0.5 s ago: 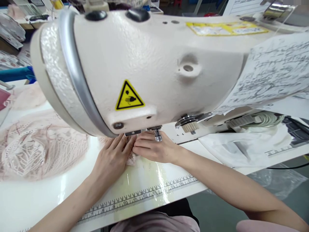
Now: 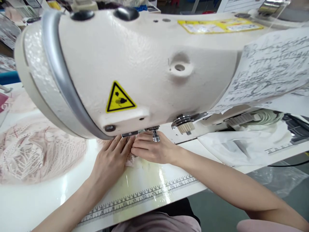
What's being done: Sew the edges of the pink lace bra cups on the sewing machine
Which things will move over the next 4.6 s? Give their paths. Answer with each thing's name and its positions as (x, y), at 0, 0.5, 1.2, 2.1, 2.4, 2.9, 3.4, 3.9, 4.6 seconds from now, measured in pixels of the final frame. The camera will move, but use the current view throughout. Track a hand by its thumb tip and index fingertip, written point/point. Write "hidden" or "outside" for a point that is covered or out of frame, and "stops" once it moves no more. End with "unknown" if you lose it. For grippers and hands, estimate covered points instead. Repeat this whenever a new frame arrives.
left hand: (125, 150)/(133, 136) (121, 150)/(130, 138) (117, 149)/(130, 136) (114, 149)/(127, 136) (115, 149)/(127, 135) (119, 149)/(128, 136) (124, 147)/(131, 136) (122, 150)/(132, 140) (120, 148)/(129, 139)
right hand: (139, 142)/(137, 149) (135, 147)/(133, 151) (130, 149)/(129, 153) (133, 145)/(130, 150) (135, 143)/(131, 147) (140, 138)/(138, 144) (142, 135)/(138, 140) (143, 136)/(136, 140) (136, 140)/(132, 144)

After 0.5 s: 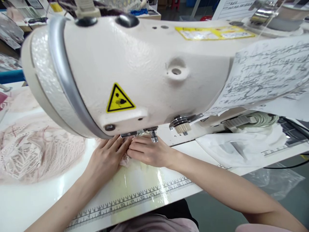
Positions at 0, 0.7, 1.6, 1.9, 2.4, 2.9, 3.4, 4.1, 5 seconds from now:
pink lace bra cup: (125, 155) (121, 154) (123, 153) (124, 152) (126, 150) (128, 149) (127, 149) (124, 149) (119, 151)
left hand: (119, 150)/(129, 138) (116, 149)/(129, 136) (113, 150)/(126, 136) (114, 149)/(126, 136) (118, 149)/(127, 136) (123, 148)/(130, 136) (121, 150)/(131, 141) (119, 148)/(128, 139) (111, 153)/(115, 155)
right hand: (134, 147)/(132, 152) (129, 149)/(128, 153) (132, 146)/(129, 151) (133, 143)/(130, 148) (138, 139)/(137, 144) (141, 136)/(137, 141) (141, 136)/(135, 140) (135, 140)/(131, 145) (135, 152)/(133, 158)

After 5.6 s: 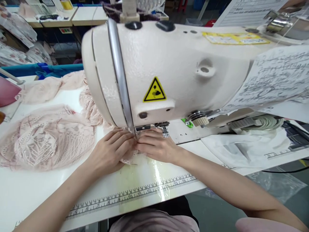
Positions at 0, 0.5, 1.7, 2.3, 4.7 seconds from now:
pink lace bra cup: (129, 150) (129, 147) (129, 148) (131, 148) (134, 142)
left hand: (129, 150)/(136, 142) (128, 147)/(135, 140) (126, 144)/(138, 135) (124, 143)/(138, 134) (130, 144)/(139, 136)
right hand: (140, 143)/(137, 147) (143, 143)/(134, 138) (142, 139)/(138, 142) (143, 139)/(140, 143) unknown

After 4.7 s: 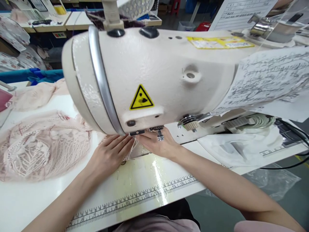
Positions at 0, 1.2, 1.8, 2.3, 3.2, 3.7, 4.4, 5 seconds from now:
pink lace bra cup: (130, 147) (121, 144) (122, 145) (124, 154) (125, 152) (127, 151) (131, 148) (127, 145)
left hand: (126, 148)/(135, 140) (126, 159)/(129, 155) (126, 159)/(132, 152) (127, 156)/(135, 138) (125, 154)/(134, 136) (131, 154)/(134, 136) (131, 150)/(135, 136) (125, 150)/(131, 144)

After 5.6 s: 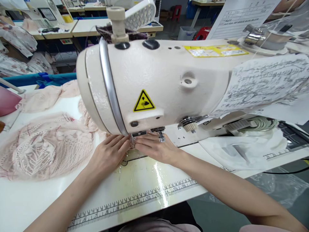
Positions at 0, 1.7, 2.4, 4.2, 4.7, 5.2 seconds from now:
pink lace bra cup: hidden hidden hidden (19, 157) (53, 154) (129, 192)
bunch of pink lace cups: (84, 113) (84, 113) hidden (80, 105) stops
left hand: (127, 146)/(132, 143) (129, 146)/(132, 137) (130, 144)/(131, 136) (93, 131)/(98, 120) outside/(6, 158) (126, 183)/(115, 198)
right hand: (141, 143)/(134, 145) (139, 143)/(135, 136) (136, 145)/(132, 137) unknown

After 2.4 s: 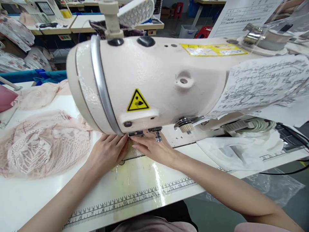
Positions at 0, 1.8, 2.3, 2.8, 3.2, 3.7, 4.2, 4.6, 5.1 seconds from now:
pink lace bra cup: hidden (12, 156) (48, 152) (125, 191) (134, 187) (137, 177) (132, 170) (131, 169) (130, 167)
left hand: (127, 143)/(128, 135) (89, 130)/(95, 119) outside (122, 182)/(111, 197) (128, 153)/(123, 153) (138, 160)/(142, 143) (132, 150)/(135, 136) stops

